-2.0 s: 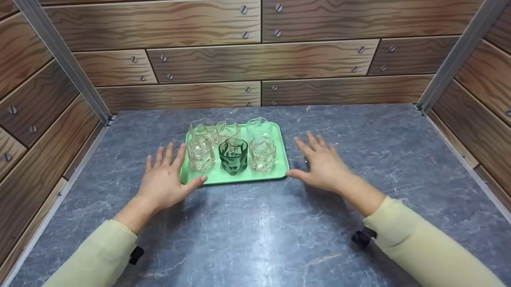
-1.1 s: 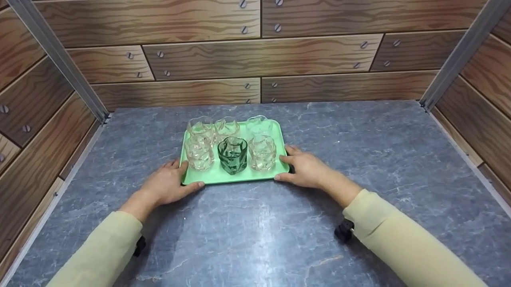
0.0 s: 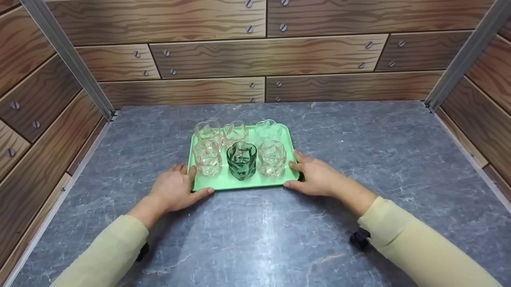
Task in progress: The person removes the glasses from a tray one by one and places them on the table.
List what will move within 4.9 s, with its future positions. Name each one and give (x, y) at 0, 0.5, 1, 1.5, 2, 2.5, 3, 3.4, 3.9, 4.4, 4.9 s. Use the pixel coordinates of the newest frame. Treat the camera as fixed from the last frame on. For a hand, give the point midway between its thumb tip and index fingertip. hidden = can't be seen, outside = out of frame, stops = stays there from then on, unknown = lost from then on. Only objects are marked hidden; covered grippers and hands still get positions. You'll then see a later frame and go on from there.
green plastic tray: (243, 156) (252, 167) (266, 178) (278, 188) stops
pale pink glass: (271, 159) (282, 171) (298, 185) (312, 194) (313, 196) (313, 196) (314, 196) (314, 195) (314, 195) (315, 196) (322, 197)
clear bluish glass: (267, 134) (280, 145) (296, 157) (308, 165) stops
dark green glass: (241, 160) (250, 172) (264, 185) (277, 195) stops
pale pink glass: (236, 135) (245, 145) (259, 156) (269, 164) stops
pale amber glass: (208, 159) (216, 169) (227, 180) (237, 190) stops
pale amber glass: (208, 135) (217, 144) (230, 153) (238, 161) stops
left hand: (212, 180) (219, 190) (229, 202) (237, 213) stops
right hand: (294, 176) (305, 190) unknown

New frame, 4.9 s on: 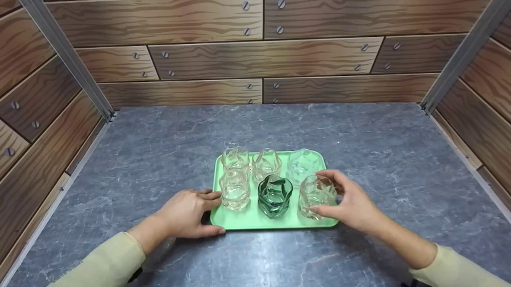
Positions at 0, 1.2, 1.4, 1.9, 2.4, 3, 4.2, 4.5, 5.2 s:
pale pink glass: (317, 197) (353, 160) (358, 149) (350, 134) (344, 134) (339, 135) stops
right hand: (318, 194) (356, 156) (361, 143) (354, 126) (348, 128) (344, 130) (317, 152) (311, 161) (307, 165)

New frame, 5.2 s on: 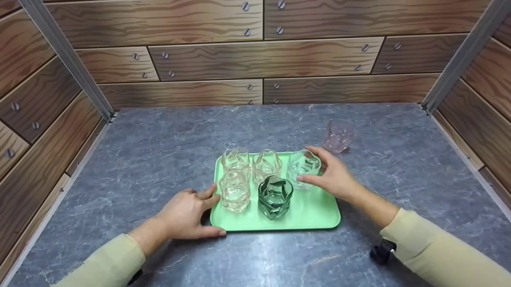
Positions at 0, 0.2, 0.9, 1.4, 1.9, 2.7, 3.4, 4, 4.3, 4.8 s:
clear bluish glass: (304, 169) (304, 168) (314, 153) (346, 125) (380, 115) (376, 137) (371, 138) stops
right hand: (307, 166) (307, 165) (319, 150) (350, 122) (386, 110) (380, 129) (376, 132) (389, 122) (377, 119) (321, 153)

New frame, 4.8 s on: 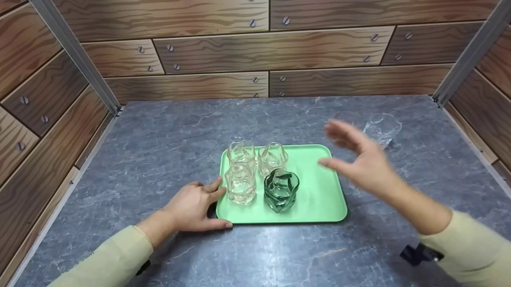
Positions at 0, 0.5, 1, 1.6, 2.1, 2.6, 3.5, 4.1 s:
dark green glass: (281, 190) (281, 190) (282, 190) (282, 190) (282, 190) (288, 188) (343, 149) (358, 147)
right hand: (328, 146) (293, 184) (285, 187) (283, 186) (283, 188) (290, 186) (346, 147) (361, 143)

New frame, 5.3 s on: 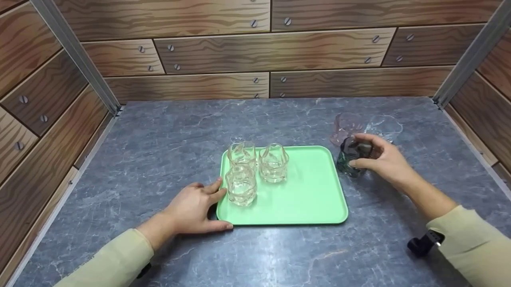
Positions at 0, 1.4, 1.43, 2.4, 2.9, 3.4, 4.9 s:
pale pink glass: (273, 163) (273, 163) (273, 163) (273, 163) (274, 163) (274, 163) (312, 140)
right hand: (357, 153) (356, 140) (353, 140) (283, 156) (278, 158) (278, 160) (317, 135)

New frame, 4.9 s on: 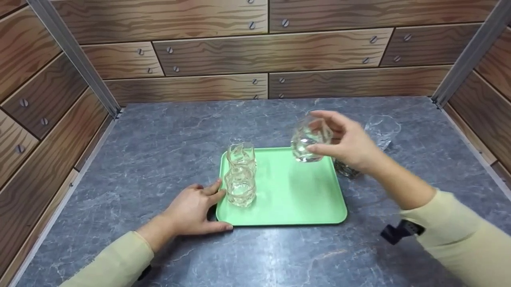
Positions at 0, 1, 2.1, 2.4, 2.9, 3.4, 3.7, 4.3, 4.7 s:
pale pink glass: (311, 140) (387, 132) (398, 151) (396, 154) (393, 157) stops
right hand: (315, 136) (393, 123) (404, 144) (402, 148) (400, 150) (398, 151) (397, 152) (397, 153) (406, 145)

